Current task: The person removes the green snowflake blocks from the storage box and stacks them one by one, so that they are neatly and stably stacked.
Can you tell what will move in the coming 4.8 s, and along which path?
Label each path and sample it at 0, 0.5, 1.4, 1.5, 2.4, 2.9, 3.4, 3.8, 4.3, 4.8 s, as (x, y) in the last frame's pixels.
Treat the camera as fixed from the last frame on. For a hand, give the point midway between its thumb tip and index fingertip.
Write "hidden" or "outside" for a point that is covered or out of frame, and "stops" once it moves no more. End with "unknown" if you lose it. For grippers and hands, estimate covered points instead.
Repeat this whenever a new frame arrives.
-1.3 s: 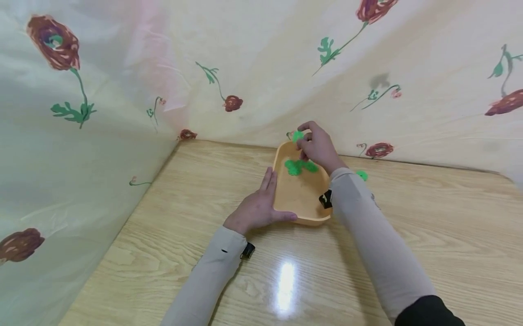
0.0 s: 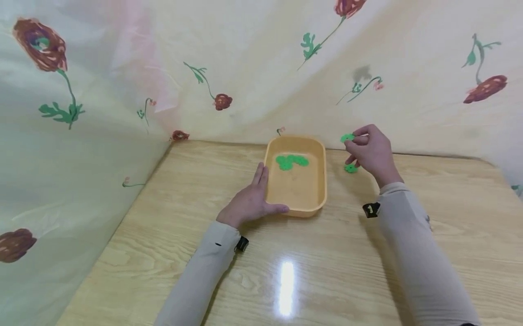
green snowflake block: (347, 138) (363, 157) (352, 165) stops
right hand: (358, 138) (373, 160) (364, 168) (363, 169) (362, 167) (362, 168) (362, 155) (343, 133) (303, 121) (303, 153)

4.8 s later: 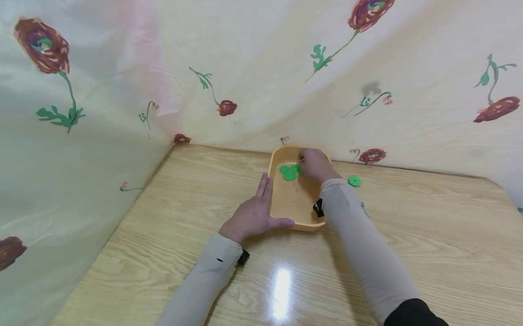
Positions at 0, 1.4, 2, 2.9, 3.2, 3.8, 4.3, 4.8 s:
green snowflake block: (299, 168) (304, 135) (326, 138) (336, 157) (336, 161) (332, 170) stops
right hand: (308, 162) (310, 135) (332, 138) (346, 155) (346, 160) (342, 171) stops

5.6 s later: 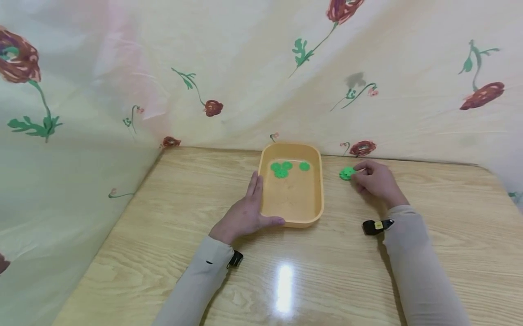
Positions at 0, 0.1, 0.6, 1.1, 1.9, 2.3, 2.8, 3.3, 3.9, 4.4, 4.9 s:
right hand: (361, 173) (361, 174) (359, 176) (359, 175) (358, 175) (358, 175) (358, 174) (357, 175) (357, 169) (338, 144) (300, 139)

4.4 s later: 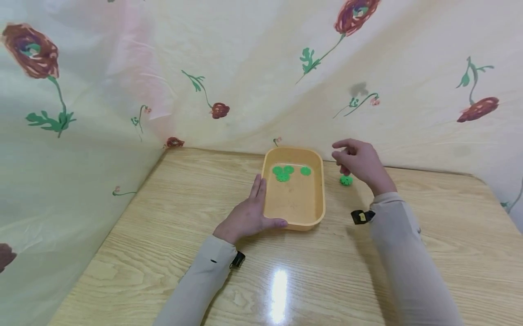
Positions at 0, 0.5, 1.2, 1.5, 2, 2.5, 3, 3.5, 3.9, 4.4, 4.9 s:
green snowflake block: (288, 169) (288, 169) (288, 168) (289, 169) (287, 170) (285, 171) (277, 174) (270, 172) (277, 151) (309, 149) (336, 160)
right hand: (340, 150) (304, 144) (292, 172) (292, 176) (293, 177) (292, 177) (285, 179) (280, 176) (288, 152) (320, 150) (346, 161)

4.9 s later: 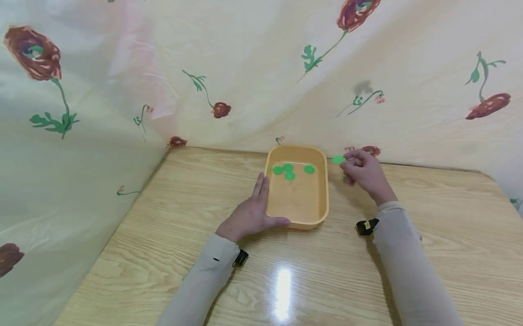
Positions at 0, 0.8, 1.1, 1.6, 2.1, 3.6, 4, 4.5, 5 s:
green snowflake block: (339, 159) (352, 175) stops
right hand: (350, 161) (366, 177) (364, 176) (364, 176) (364, 177) (357, 178) (357, 177) (358, 170) (348, 150)

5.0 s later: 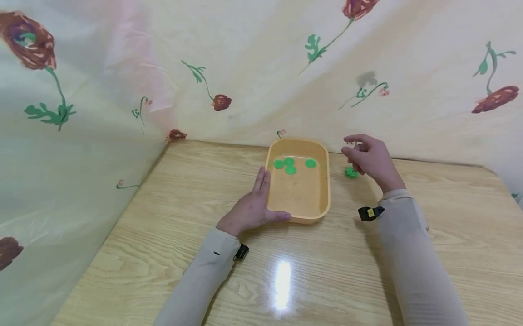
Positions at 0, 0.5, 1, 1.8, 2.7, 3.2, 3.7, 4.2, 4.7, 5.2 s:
green snowflake block: (291, 170) (291, 170) (291, 170) (291, 169) (287, 151) (301, 127) (322, 137) (331, 152) (330, 161) (330, 162)
right hand: (351, 144) (322, 125) (299, 137) (301, 170) (296, 153) (309, 126) (331, 136) (341, 152) (338, 161) (340, 164)

